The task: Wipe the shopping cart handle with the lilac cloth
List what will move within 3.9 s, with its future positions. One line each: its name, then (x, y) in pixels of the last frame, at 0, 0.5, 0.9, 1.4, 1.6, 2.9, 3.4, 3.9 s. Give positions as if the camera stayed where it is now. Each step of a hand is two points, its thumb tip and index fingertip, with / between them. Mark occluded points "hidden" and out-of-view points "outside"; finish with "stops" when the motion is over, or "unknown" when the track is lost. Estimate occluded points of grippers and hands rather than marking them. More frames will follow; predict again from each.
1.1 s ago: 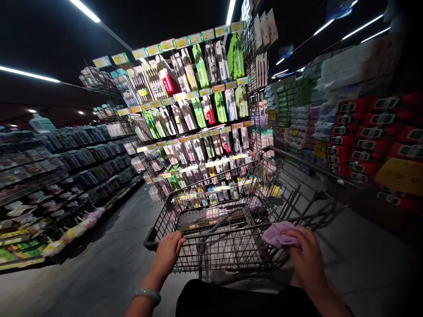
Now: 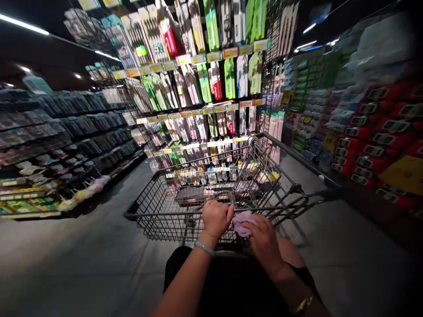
lilac cloth: (244, 224) (253, 210) (258, 208) (262, 212) (288, 209) hidden hidden (290, 214)
black wire shopping cart: (215, 198) (207, 199) (205, 198) (205, 202) (206, 201) (217, 199) (223, 195) (218, 198)
left hand: (232, 205)/(227, 214) (222, 206)/(218, 215) (221, 206)/(219, 215) (254, 214)/(251, 210) (255, 215)/(250, 210) (249, 231)/(246, 222) (258, 223)/(254, 215) (268, 227)/(260, 225)
right hand: (257, 229)/(244, 222) (263, 220)/(251, 210) (271, 223)/(259, 212) (281, 225)/(267, 217) (298, 221)/(288, 210) unknown

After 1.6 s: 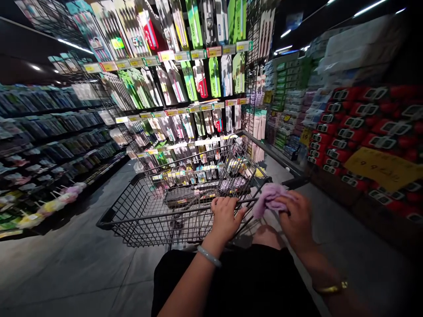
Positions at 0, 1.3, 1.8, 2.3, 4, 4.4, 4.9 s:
lilac cloth: (272, 199) hidden hidden (274, 204) (286, 239) (256, 215) (234, 196)
black wire shopping cart: (197, 199) (208, 196) (213, 191) (208, 195) (213, 216) (209, 217) (203, 221)
left hand: (244, 208)/(239, 204) (239, 223)/(236, 215) (247, 215)/(243, 208) (256, 218)/(249, 217) (250, 261)/(238, 257) (245, 273)/(230, 264) (244, 236)/(216, 185)

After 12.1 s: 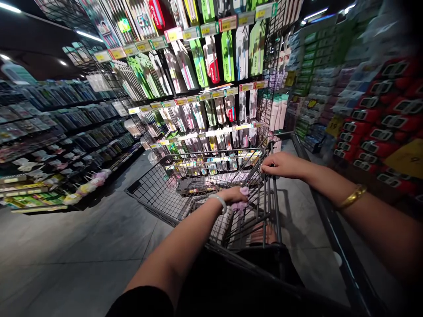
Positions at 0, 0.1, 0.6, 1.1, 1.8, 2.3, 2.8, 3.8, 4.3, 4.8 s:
lilac cloth: (241, 199) (246, 190) (258, 181) (273, 198) (290, 198) (299, 242) (260, 243) hidden hidden (236, 306)
left hand: (247, 203)/(248, 196) (248, 195)/(251, 190) (258, 192)/(258, 180) (270, 203)/(274, 193) (282, 200)/(284, 197) (294, 243)/(296, 235) (256, 254)/(259, 240) unknown

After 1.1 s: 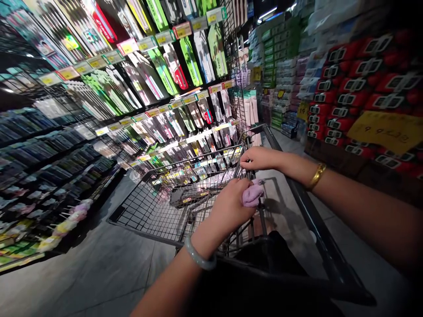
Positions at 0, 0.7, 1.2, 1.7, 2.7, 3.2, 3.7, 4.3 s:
lilac cloth: (253, 194) (267, 191) (278, 233) (248, 242) hidden hidden (229, 316) outside
black wire shopping cart: (210, 211) (211, 210) (210, 209) (213, 212) (217, 210) hidden hidden (226, 219)
left hand: (251, 200)/(254, 189) (260, 195)/(262, 191) (275, 235)/(275, 227) (245, 253)/(246, 239) unknown

